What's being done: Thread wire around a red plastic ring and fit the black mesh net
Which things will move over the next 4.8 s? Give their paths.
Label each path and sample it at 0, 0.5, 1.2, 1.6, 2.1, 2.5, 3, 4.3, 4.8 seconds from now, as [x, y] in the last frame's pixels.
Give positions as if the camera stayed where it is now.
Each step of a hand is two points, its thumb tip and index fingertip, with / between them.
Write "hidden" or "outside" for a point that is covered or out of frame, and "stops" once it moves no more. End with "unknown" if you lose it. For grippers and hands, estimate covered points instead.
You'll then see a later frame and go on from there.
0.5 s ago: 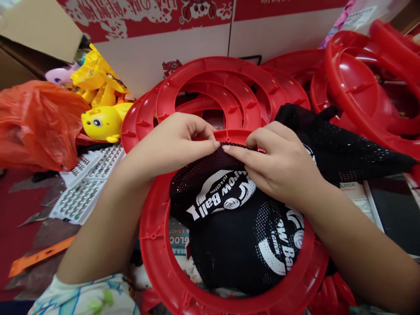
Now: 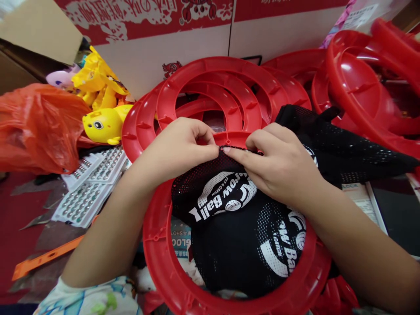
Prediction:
red plastic ring: [236, 227] [240, 226] [237, 224] [239, 225] [240, 230] [239, 226] [241, 224] [247, 230] [247, 231]
left hand: [214, 150]/[212, 155] [220, 152]/[238, 149] [231, 154]/[245, 151] [230, 156]/[242, 153] [220, 157]/[223, 132] [238, 151]/[234, 144] [230, 150]/[241, 156] [229, 154]/[252, 153] [226, 157]/[259, 157]
right hand: [240, 156]/[224, 148] [264, 150]/[251, 155] [266, 146]/[249, 148] [260, 156]/[252, 157] [249, 163]/[255, 160] [249, 152]/[254, 159] [264, 151]/[249, 153] [276, 154]/[278, 168] [276, 155]/[280, 166]

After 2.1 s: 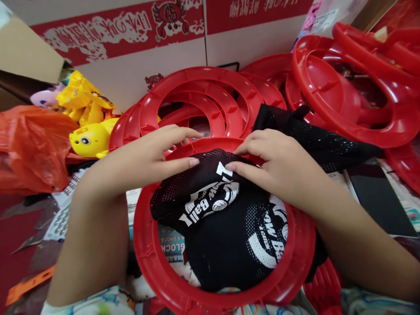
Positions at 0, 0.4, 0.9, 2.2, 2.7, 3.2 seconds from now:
left hand: [201, 159]/[203, 136] [217, 152]/[215, 146] [210, 152]/[221, 156] [210, 155]/[232, 153] [207, 159]/[239, 156] [208, 160]/[240, 155]
right hand: [229, 162]/[236, 159] [227, 153]/[233, 158] [241, 150]/[229, 153] [252, 152]/[256, 165] [253, 153]/[258, 162] [256, 150]/[262, 159]

